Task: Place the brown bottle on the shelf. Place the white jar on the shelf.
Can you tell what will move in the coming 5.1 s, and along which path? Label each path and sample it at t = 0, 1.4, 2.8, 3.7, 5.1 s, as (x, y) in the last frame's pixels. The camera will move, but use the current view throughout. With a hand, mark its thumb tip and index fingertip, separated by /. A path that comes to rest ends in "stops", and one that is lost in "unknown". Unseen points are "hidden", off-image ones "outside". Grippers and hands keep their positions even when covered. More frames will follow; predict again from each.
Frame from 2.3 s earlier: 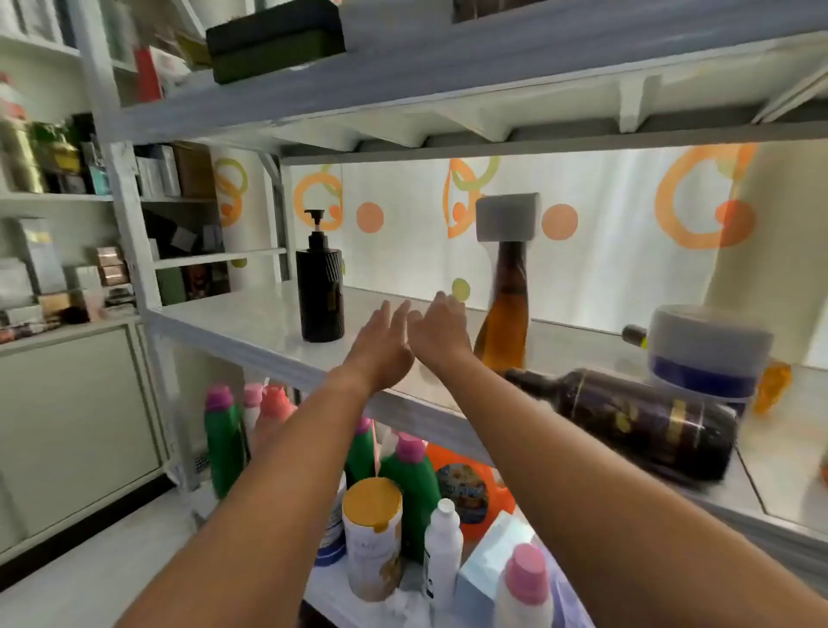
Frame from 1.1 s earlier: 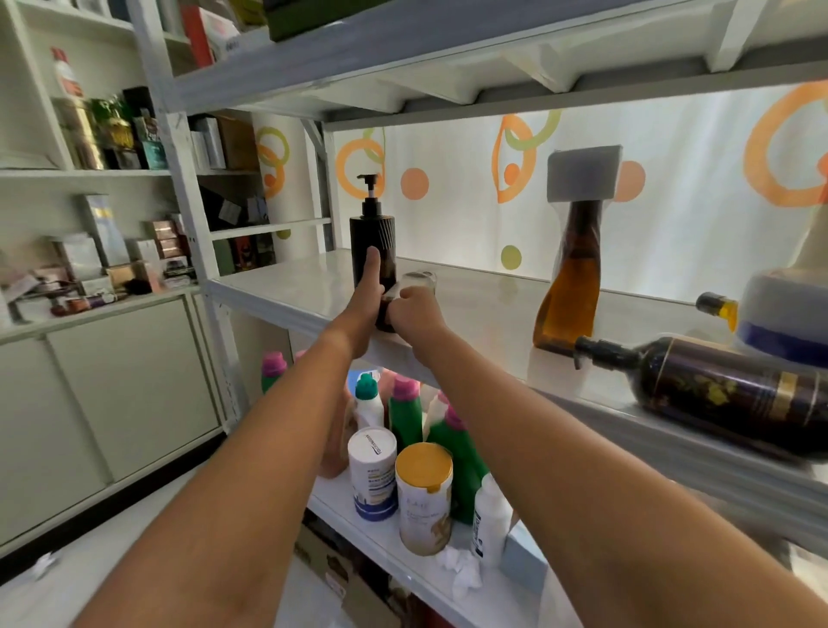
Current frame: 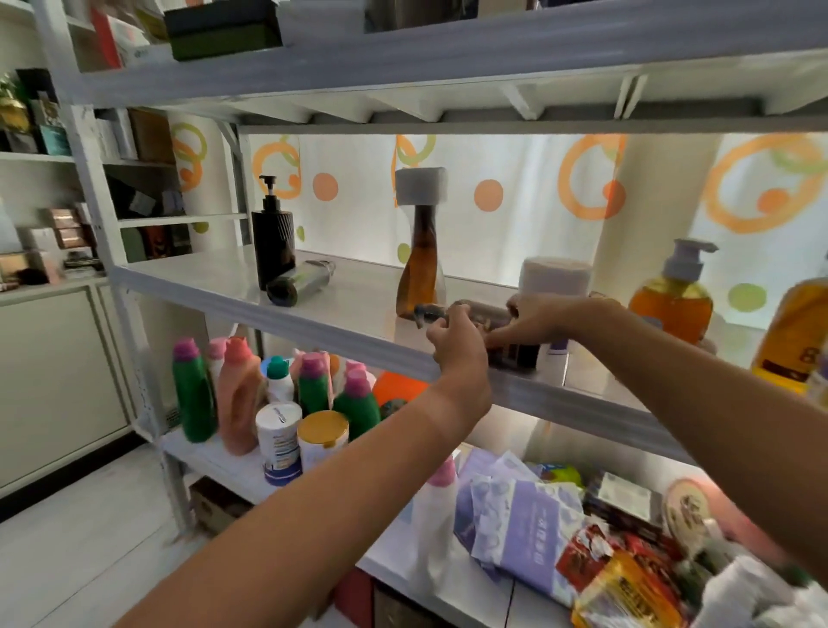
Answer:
dark brown pump bottle: (489, 326) (326, 273) (336, 284) stops
brown spray bottle: (422, 256) (422, 256) (441, 261) stops
white jar with blue band: (554, 287) (554, 287) (554, 287) (559, 296) (550, 308)
left hand: (459, 309)/(450, 315) (311, 252)/(318, 268) (448, 302)/(425, 275) (556, 278)/(556, 288) outside
right hand: (475, 340)/(505, 325) (325, 295)/(342, 260) (439, 311)/(436, 310) (543, 320)/(579, 297) outside

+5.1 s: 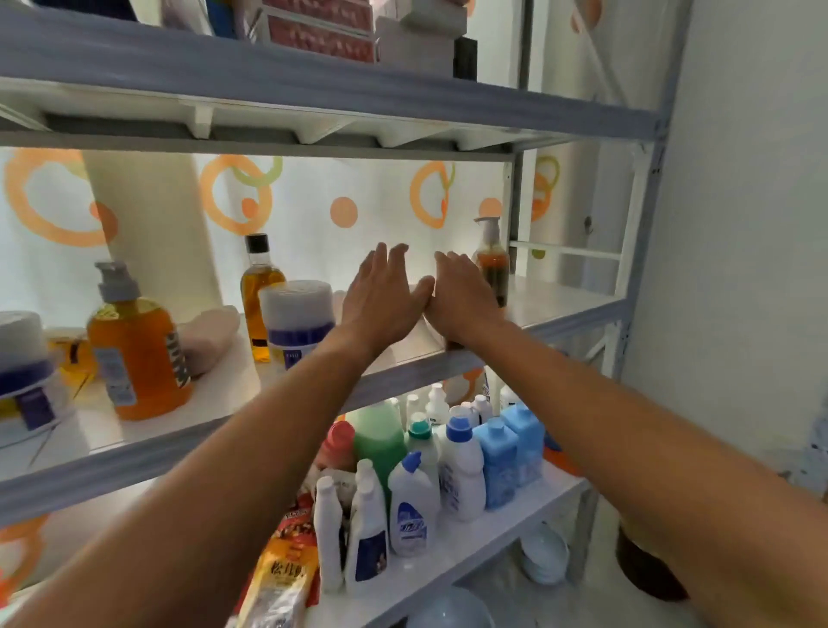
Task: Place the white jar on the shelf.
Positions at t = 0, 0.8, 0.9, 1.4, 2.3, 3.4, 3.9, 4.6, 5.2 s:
brown spray bottle: hidden (436, 300) (428, 276) (144, 212) outside outside stops
white jar with blue band: (23, 375) (23, 375) (23, 375) (23, 375) (23, 375) (23, 375) (23, 375) outside outside
orange pump bottle: (137, 352) (137, 352) (137, 352) (137, 352) (137, 352) (137, 352) (176, 344) (225, 334) (225, 334)
left hand: (424, 277)/(402, 246) (465, 272)/(454, 287) (451, 248)/(444, 264) (116, 147)/(142, 178) outside outside (131, 416)/(120, 419) outside outside
right hand: (422, 287)/(437, 258) (446, 293)/(449, 305) (434, 267)/(438, 275) (140, 166)/(135, 188) outside outside unknown

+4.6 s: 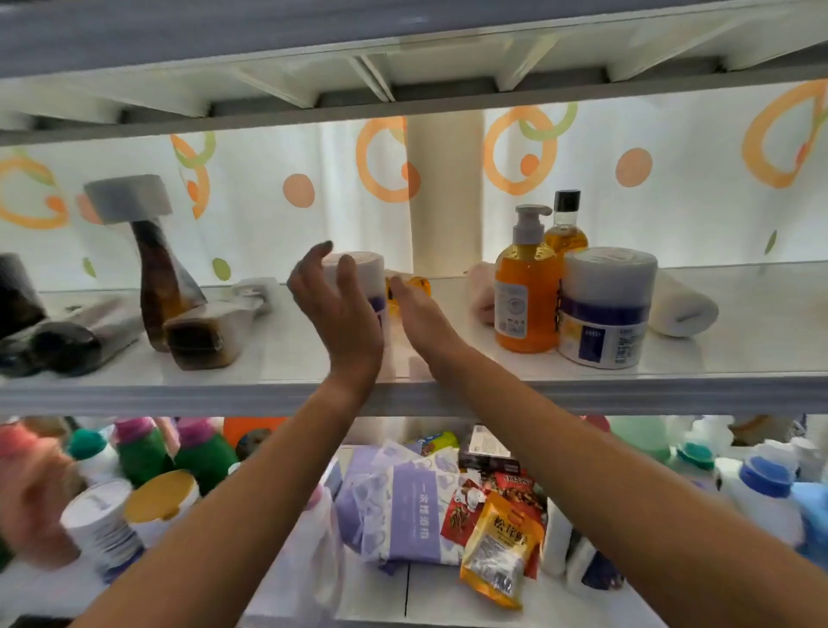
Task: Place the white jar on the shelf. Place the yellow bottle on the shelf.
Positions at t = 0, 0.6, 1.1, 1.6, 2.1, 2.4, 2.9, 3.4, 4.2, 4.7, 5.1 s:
white jar with blue band: (361, 287) (319, 304) (317, 305) (317, 305) (317, 305) (317, 305) (306, 305) (286, 304) stops
white jar with blue band: (605, 307) (605, 307) (622, 304) (659, 285) (400, 277) (395, 300) (380, 301) (354, 304) stops
yellow bottle with black cap: (411, 287) (411, 287) (411, 287) (411, 287) (411, 287) (411, 287) (411, 287) (411, 287) (409, 287) (399, 279) (451, 310)
left hand: (344, 256)/(335, 242) (266, 269)/(274, 261) (604, 265)/(606, 261) (647, 250)/(663, 246) (378, 259)/(380, 249) (352, 292)/(350, 271) (335, 320)/(288, 275) (292, 304)/(254, 273) (439, 274)/(421, 272) (414, 258)/(413, 275) (428, 284)/(439, 294)
right hand: (398, 273)/(383, 289) (341, 275)/(345, 271) (689, 285)/(691, 262) (712, 264)/(683, 251) (415, 257)/(409, 256) (404, 267)/(408, 269) (387, 274)/(393, 276) (369, 283)/(381, 276) (480, 276)/(474, 264) (415, 285)/(416, 288) (453, 289)/(459, 297)

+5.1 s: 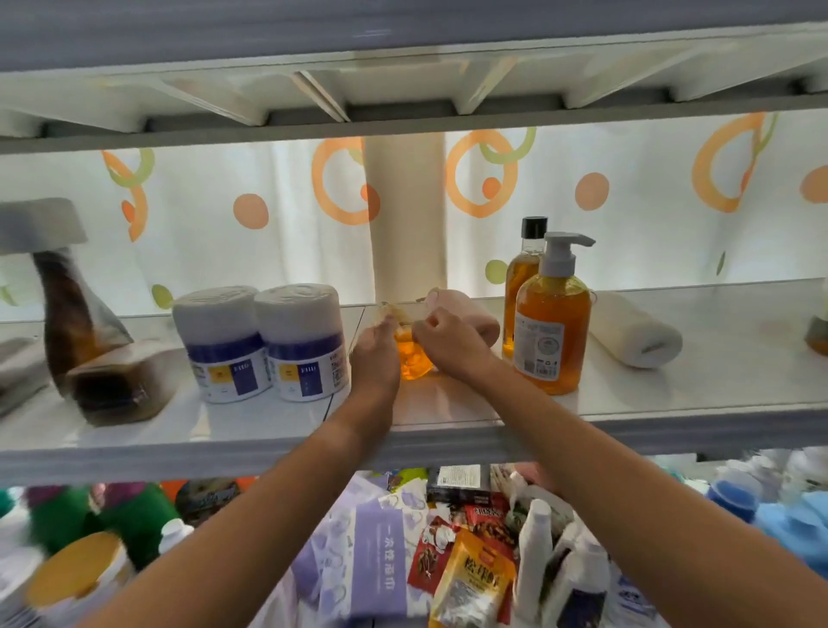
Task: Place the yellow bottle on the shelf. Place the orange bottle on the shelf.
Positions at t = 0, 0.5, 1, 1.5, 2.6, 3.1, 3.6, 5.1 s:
yellow bottle with black cap: (409, 347) (406, 344) (411, 365) (379, 361) stops
yellow bottle with black cap: (524, 282) (524, 282) (524, 282) (533, 293) (447, 301) (425, 305) (424, 318) (424, 318)
orange pump bottle: (551, 326) (551, 326) (551, 326) (551, 326) (551, 326) (551, 326) (551, 326) outside
left hand: (385, 317)/(397, 327) (403, 328)/(384, 319) (389, 321)/(391, 311) (504, 285)/(487, 308) (450, 302)/(453, 310) (447, 317)/(415, 306) (553, 306)/(541, 295) outside/(827, 304)
right hand: (412, 322)/(420, 329) (402, 322)/(410, 332) (416, 310)/(418, 342) (538, 304)/(527, 317) (462, 318)/(439, 328) (445, 330)/(424, 339) (589, 323)/(598, 301) (797, 335)/outside

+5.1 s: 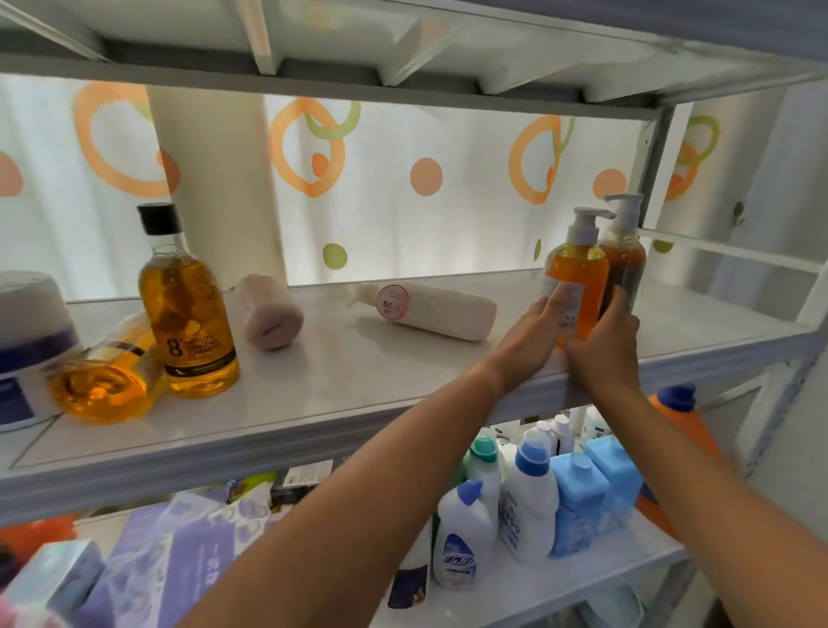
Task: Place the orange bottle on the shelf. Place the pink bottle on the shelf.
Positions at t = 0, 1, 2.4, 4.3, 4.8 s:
pale pink pump bottle: (433, 311) (409, 312) (439, 266) hidden hidden
left hand: (569, 279)/(571, 286) (401, 281)/(405, 298) (411, 296)/(381, 271) (185, 505)/(185, 461) outside
right hand: (558, 313)/(607, 287) (406, 295)/(435, 304) (429, 311)/(467, 268) unknown

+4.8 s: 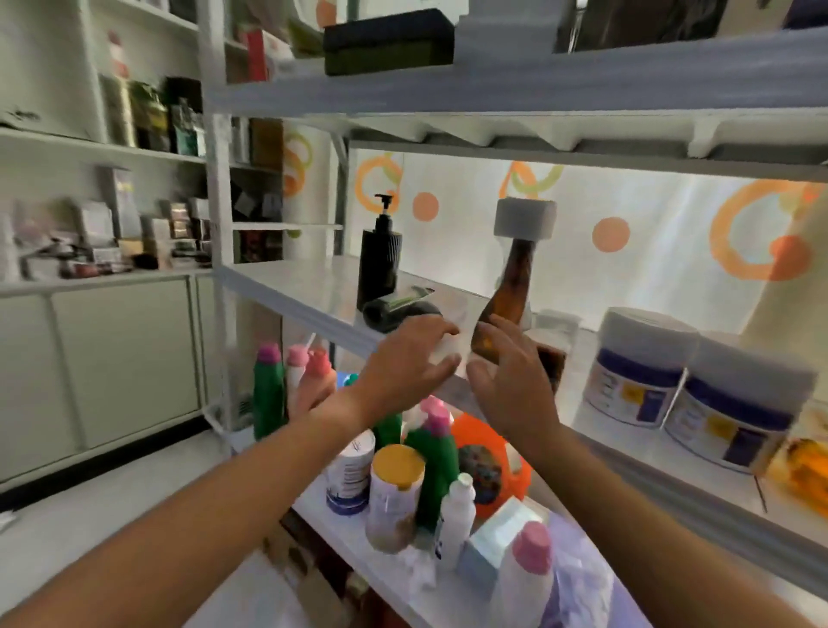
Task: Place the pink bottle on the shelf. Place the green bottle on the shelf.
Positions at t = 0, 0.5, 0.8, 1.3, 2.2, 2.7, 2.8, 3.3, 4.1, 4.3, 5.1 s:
green bottle with tag: (392, 306) (400, 303) (408, 299) (410, 292) (412, 271) (405, 272) (405, 272) (408, 269) stops
dark brown pump bottle: (424, 312) (438, 311) (455, 311) (468, 316) (468, 316) (468, 316) (468, 316) (468, 316) (451, 314) (437, 307) (440, 290)
left hand: (458, 356)/(455, 332) (393, 314)/(386, 299) (418, 312)/(393, 303) (398, 315)/(389, 301) (411, 311)/(391, 298) (398, 314)/(392, 308) (396, 315)/(391, 308) (395, 306)/(397, 304) (476, 322)/(451, 302) (450, 309)/(421, 304) (448, 342)/(418, 312)
right hand: (469, 357)/(473, 323) (406, 327)/(406, 308) (430, 322)/(438, 309) (393, 289)/(393, 302) (402, 311)/(425, 285) (404, 311)/(416, 303) (402, 314)/(410, 308) (413, 315)/(408, 307) (458, 343)/(457, 325) (453, 335)/(466, 315) (437, 324)/(466, 287)

